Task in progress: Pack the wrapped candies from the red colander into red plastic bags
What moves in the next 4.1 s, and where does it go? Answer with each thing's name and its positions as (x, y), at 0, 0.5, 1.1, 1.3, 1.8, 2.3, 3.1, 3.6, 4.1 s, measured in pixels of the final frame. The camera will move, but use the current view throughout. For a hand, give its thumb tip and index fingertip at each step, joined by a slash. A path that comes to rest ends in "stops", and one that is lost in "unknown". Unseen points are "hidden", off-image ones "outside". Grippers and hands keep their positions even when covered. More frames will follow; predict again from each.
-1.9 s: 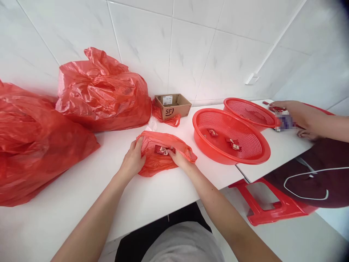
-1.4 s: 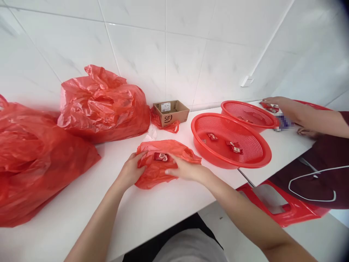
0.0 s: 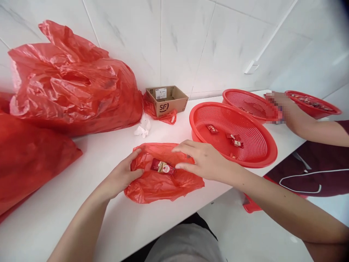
small red plastic bag: (162, 175) (162, 167) (156, 166) (153, 164) (150, 161) (152, 155) (157, 170) (160, 167) (160, 169)
red and gold wrapped candy: (165, 168) (167, 162) (156, 169) stops
red candy packet with gold lettering: (212, 129) (212, 129) (212, 129) (212, 129) (212, 129) (214, 128) (157, 164) (172, 160) (172, 160)
left hand: (146, 168)/(145, 147) (144, 169)/(138, 143) (138, 166)/(128, 141) (135, 167)/(124, 141) (133, 167)/(124, 141) (134, 153)/(127, 134) (140, 169)/(136, 143) (145, 166)/(136, 141) (147, 164)/(138, 141)
right hand: (175, 169)/(171, 158) (186, 162)/(180, 160) (181, 161)/(179, 166) (179, 159)/(176, 161) (174, 141)/(170, 143) (211, 124)/(209, 119) (158, 175)/(151, 165) (210, 132)/(206, 121) unknown

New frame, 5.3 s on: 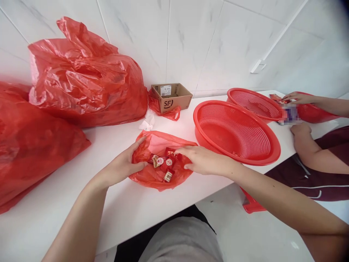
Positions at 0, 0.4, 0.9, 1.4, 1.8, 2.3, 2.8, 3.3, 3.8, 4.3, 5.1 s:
small red plastic bag: (164, 162) (166, 163) (163, 164) (164, 163) (165, 164) (163, 165) (163, 168) (165, 167) (151, 167) (146, 165) (132, 159)
red plastic colander: (236, 134) (236, 134) (238, 142) (237, 141) (237, 141) (280, 150) hidden hidden hidden hidden hidden
red colander with white sticker: (256, 104) (256, 104) (256, 104) (256, 104) (256, 104) (256, 104) (258, 102) (235, 84) (187, 97) (224, 126) (250, 128)
small orange-red candy: hidden hidden hidden (227, 152) (161, 169) (161, 169) (161, 169) (161, 169) (161, 169) (161, 169) hidden
left hand: (149, 161)/(146, 135) (150, 163)/(148, 138) (152, 160)/(146, 136) (151, 161)/(146, 137) (152, 158)/(146, 134) (152, 158)/(145, 135) (149, 156)/(142, 137) (147, 154)/(140, 137) (135, 146)/(129, 130) (119, 171)/(105, 153) outside
right hand: (185, 168)/(172, 158) (214, 155)/(214, 140) (222, 165)/(213, 154) (228, 158)/(229, 155) (190, 153)/(187, 136) (244, 166)/(238, 160) (238, 104)/(244, 103) (230, 87)/(231, 86) (241, 132)/(226, 136) (210, 158)/(201, 147) (219, 77)/(216, 75)

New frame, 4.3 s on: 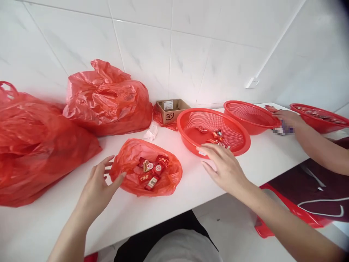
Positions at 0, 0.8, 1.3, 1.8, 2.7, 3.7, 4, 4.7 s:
small red plastic bag: (147, 168) (135, 155) (153, 142) (135, 152) (141, 156) (158, 163) (152, 164) (152, 158)
left hand: (124, 171)/(114, 156) (58, 120)/(56, 108) (81, 132)/(68, 124) (150, 112)/(156, 98) (139, 139)/(141, 139) (149, 127)/(155, 133) (150, 131)/(147, 144) (144, 142)/(140, 135)
right hand: (203, 161)/(195, 152) (196, 97)/(194, 96) (186, 86)/(189, 84) (142, 87)/(144, 85) (143, 115)/(133, 118) (141, 112)/(150, 119) (144, 123)/(144, 120) (149, 143)/(146, 142)

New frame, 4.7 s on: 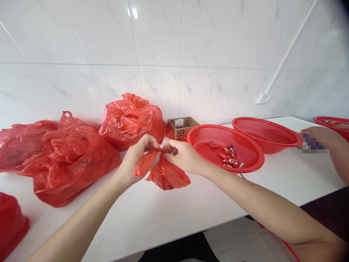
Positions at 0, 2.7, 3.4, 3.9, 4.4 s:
small red plastic bag: hidden hidden (117, 128) (164, 174) (171, 181)
left hand: (159, 155)/(156, 150) outside (90, 128)/(91, 129) (132, 174)/(130, 172) (158, 181)/(159, 177)
right hand: (163, 156)/(161, 156) (171, 193)/(173, 198) (174, 176)/(170, 177) (194, 171)/(193, 166) (187, 182)/(183, 169)

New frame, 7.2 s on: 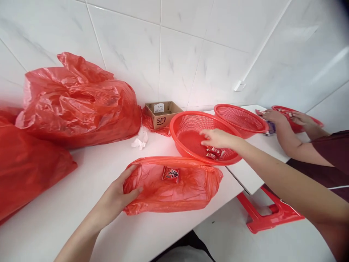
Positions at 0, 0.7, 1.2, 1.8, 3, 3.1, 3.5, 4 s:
small orange-red candy: hidden hidden (191, 138) (186, 136) (170, 186) stops
red and white candy packet: (214, 153) (214, 153) (214, 153) (214, 153) (211, 150) (206, 143) (183, 162) (151, 190)
right hand: (202, 144)/(199, 138) (195, 144)/(190, 140) (191, 145)/(186, 144) (187, 139)/(187, 136) (210, 155)/(206, 151) (204, 145)/(199, 141) (183, 161)/(171, 157) (178, 145)/(173, 141)

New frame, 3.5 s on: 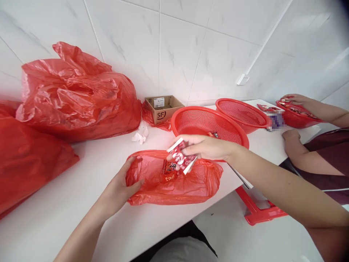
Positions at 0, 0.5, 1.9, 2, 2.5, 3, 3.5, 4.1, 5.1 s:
small red plastic bag: (173, 179) (173, 178) (171, 181) (172, 181) (174, 180) (174, 180) (172, 181) (173, 182) (173, 186)
red colander with white sticker: (210, 131) (210, 131) (210, 131) (210, 131) (210, 131) (210, 131) (210, 131) (210, 134) (211, 138)
red and white candy packet: (182, 155) (151, 182) stops
dark red wrapped candy: (213, 135) hidden (168, 172) (159, 171) stops
small orange-red candy: hidden hidden hidden (175, 176) (176, 169) (166, 192) stops
left hand: (144, 176)/(135, 156) (144, 178)/(136, 156) (149, 178)/(139, 153) (149, 178)/(139, 153) (149, 178)/(138, 153) (150, 179)/(139, 153) (151, 177)/(139, 153) (149, 175)/(136, 153) (152, 183)/(142, 153)
right hand: (182, 153)/(170, 150) (177, 138)/(173, 135) (177, 176)/(173, 174) (178, 179)/(175, 178) (174, 167)/(168, 164) (201, 141)/(196, 134) (208, 144)/(208, 143) (213, 169)/(204, 159) (203, 153)/(204, 152)

